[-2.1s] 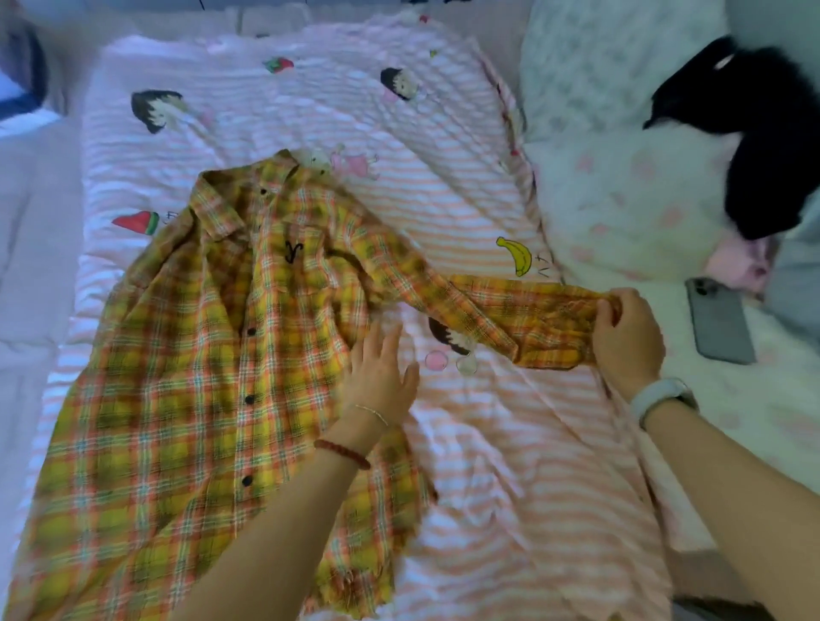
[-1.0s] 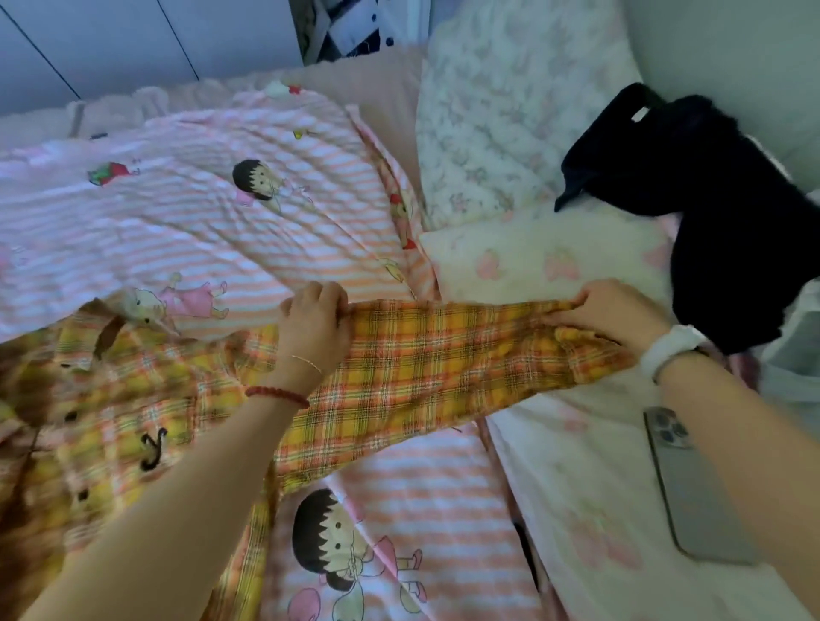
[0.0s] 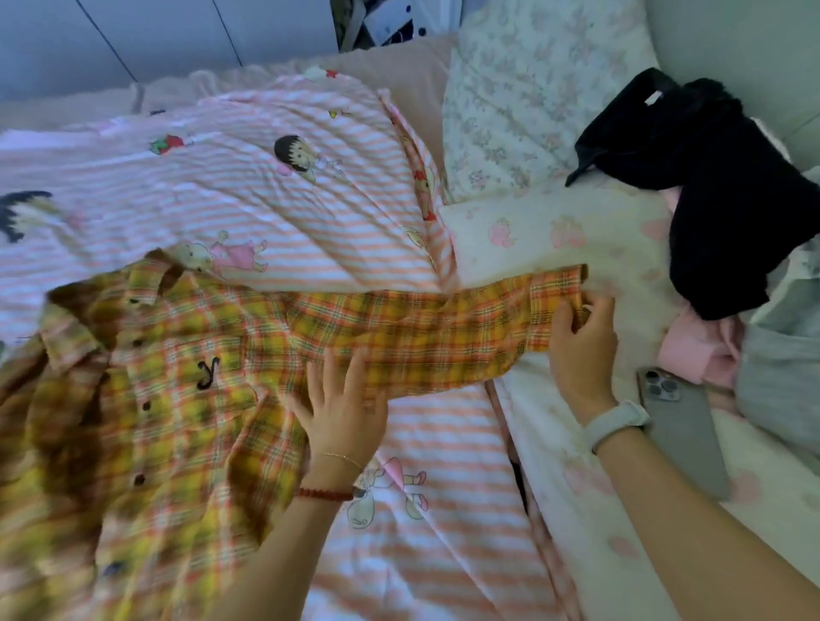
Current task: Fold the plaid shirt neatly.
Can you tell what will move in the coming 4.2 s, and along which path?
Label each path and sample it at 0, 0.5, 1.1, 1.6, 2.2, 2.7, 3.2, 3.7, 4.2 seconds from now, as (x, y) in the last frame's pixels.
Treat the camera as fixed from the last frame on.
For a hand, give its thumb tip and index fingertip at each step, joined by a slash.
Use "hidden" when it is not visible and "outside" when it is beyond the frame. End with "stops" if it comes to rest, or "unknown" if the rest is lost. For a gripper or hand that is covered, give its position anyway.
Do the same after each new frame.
yellow plaid shirt: (147, 480) (86, 581) (57, 606) (63, 608) (87, 596) (93, 590) (97, 592) (107, 588) (101, 612)
left hand: (383, 388)/(358, 345) outside outside outside outside outside outside outside outside
right hand: (563, 298)/(566, 300) (337, 515)/(336, 499) outside outside outside outside outside outside outside

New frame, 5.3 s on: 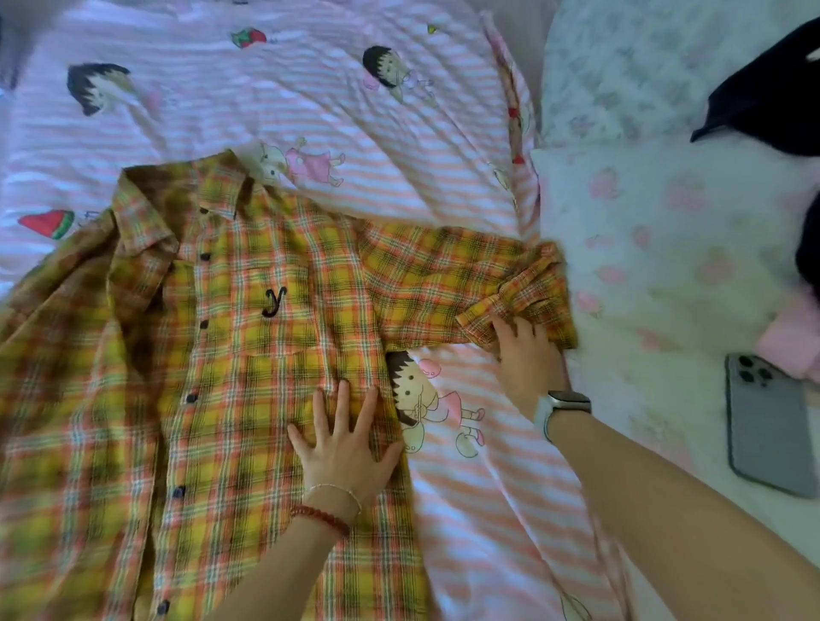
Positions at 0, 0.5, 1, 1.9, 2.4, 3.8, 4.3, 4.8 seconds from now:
yellow plaid shirt: (192, 442) (223, 365) (126, 440) (167, 407) (188, 391) (61, 439) (51, 448) (89, 458)
left hand: (402, 437)/(370, 381) (465, 344)/(441, 309) (210, 299)/(250, 306) (36, 322)/(14, 296) (88, 333)/(53, 300) outside outside outside
right hand: (490, 345)/(498, 312) (735, 257)/(704, 261) (343, 165)/(342, 117) (153, 231)/(171, 215) (186, 195)/(196, 185) outside outside outside

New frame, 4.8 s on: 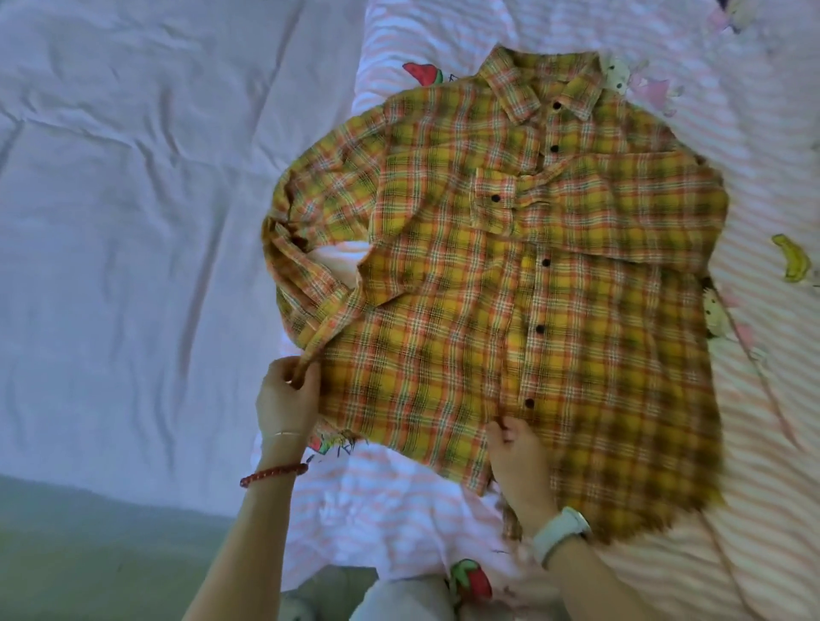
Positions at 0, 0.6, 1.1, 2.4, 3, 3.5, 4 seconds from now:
yellow plaid shirt: (519, 282) (527, 288) (524, 291) (521, 289) (518, 279) (551, 297) (553, 277)
left hand: (317, 363)/(307, 363) (343, 417)/(342, 442) (336, 435)/(322, 429) (202, 277)/(210, 282) (318, 240)/(311, 227) (531, 189)/(510, 193) (536, 192)/(529, 175)
right hand: (491, 419)/(497, 415) (527, 442)/(527, 448) (517, 482)/(509, 440) (387, 321)/(379, 306) (389, 256)/(381, 231) (580, 251)/(564, 247) (654, 270)/(664, 278)

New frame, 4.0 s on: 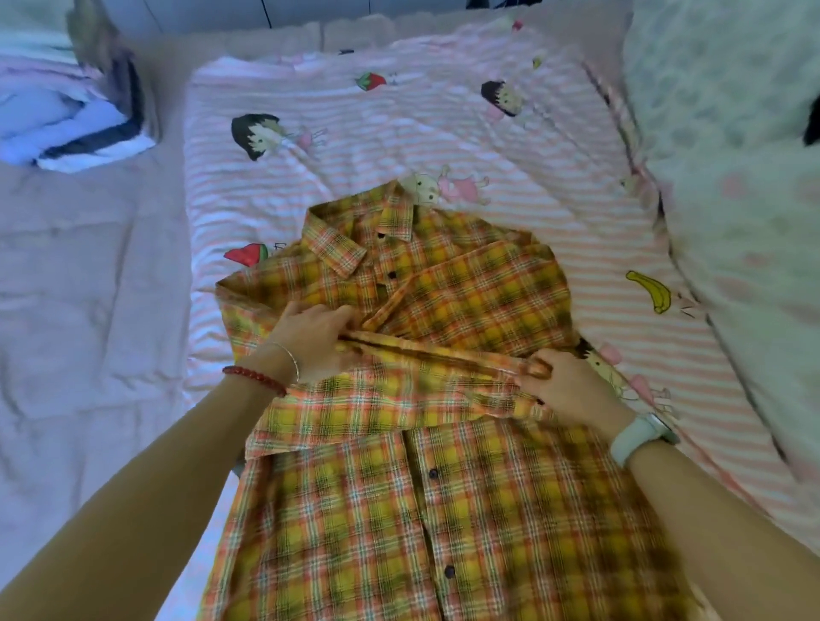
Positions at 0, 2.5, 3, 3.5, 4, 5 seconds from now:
yellow plaid shirt: (416, 423) (440, 522) (449, 507) (445, 498) (443, 493) (411, 392)
left hand: (365, 346)/(357, 328) (324, 562)/(324, 544) (298, 378)/(294, 358) (256, 385)/(248, 404) (238, 373)/(237, 363) (227, 335)/(215, 332)
right hand: (513, 374)/(527, 377) (576, 469)/(570, 462) (491, 357)/(480, 323) (502, 348)/(501, 317) (512, 339)/(511, 313) (568, 273)/(575, 250)

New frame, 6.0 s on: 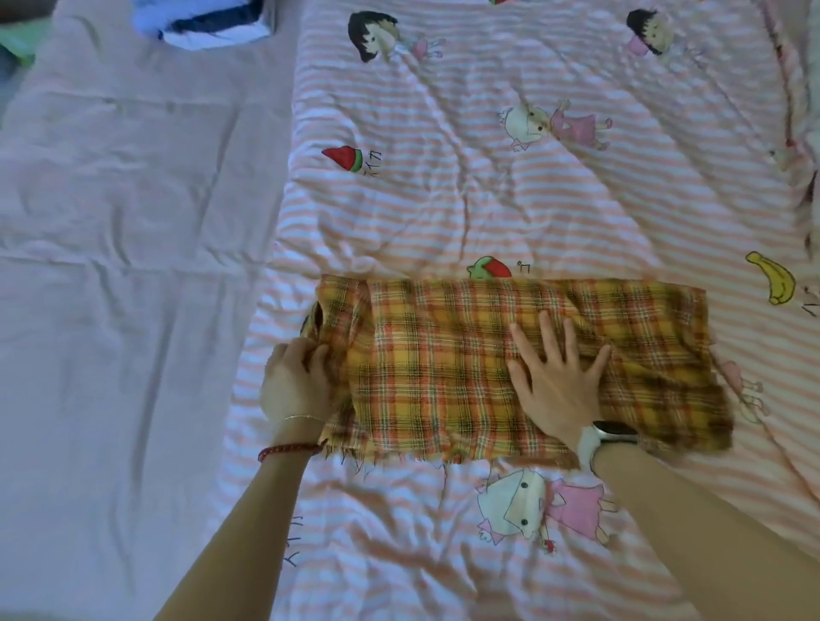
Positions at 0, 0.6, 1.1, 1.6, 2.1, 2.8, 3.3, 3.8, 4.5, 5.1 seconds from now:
yellow plaid shirt: (506, 368) (491, 365) (490, 365) (482, 367) (497, 367) (489, 360) (468, 375) (461, 372) (501, 370) (515, 362)
left hand: (318, 344)/(315, 347) (305, 410)/(301, 419) (272, 407)/(279, 420) (293, 422)/(294, 433) (315, 283)/(301, 291) (286, 271)/(251, 262) (429, 324)/(406, 287) (593, 422)/(569, 379) (679, 280)/(656, 280) (672, 310)/(664, 269)
right hand: (511, 359)/(514, 321) (471, 358)/(472, 324) (479, 378)/(479, 346) (478, 413)/(480, 374) (447, 336)/(446, 300) (469, 309)/(469, 277) (657, 317)/(668, 291) (718, 328)/(701, 340) (697, 407)/(699, 412) (719, 382)/(713, 386)

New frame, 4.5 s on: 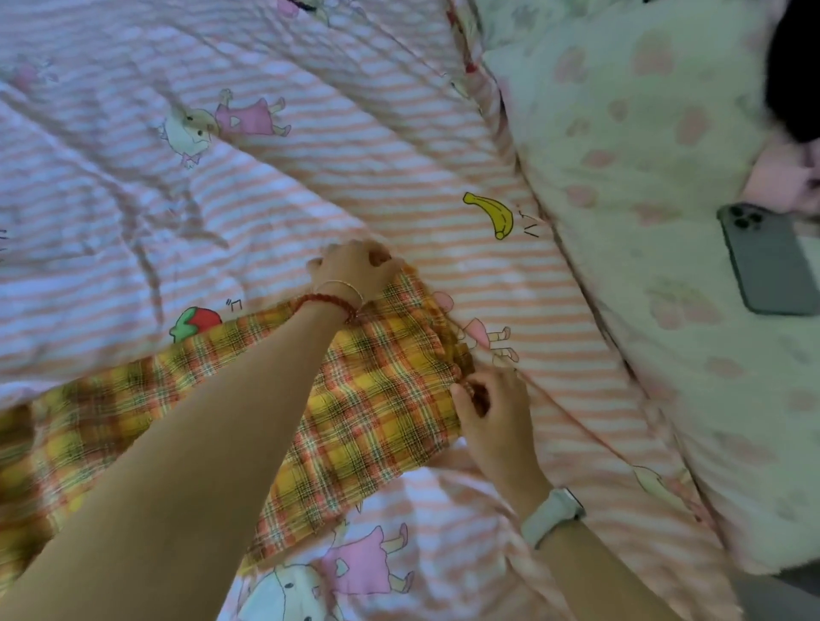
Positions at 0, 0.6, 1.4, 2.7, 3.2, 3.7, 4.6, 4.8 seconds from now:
yellow plaid shirt: (218, 455) (182, 462) (165, 488) outside outside (21, 552) (4, 558) (37, 542)
left hand: (400, 252)/(389, 258) (370, 303)/(352, 258) (364, 416)/(339, 370) outside outside outside outside outside
right hand: (452, 387)/(460, 388) (452, 357)/(453, 361) (397, 364)/(405, 342) (48, 596)/(25, 569) outside/(5, 595) (32, 579)/(44, 511) (131, 494)/(156, 432) (133, 551)/(144, 488)

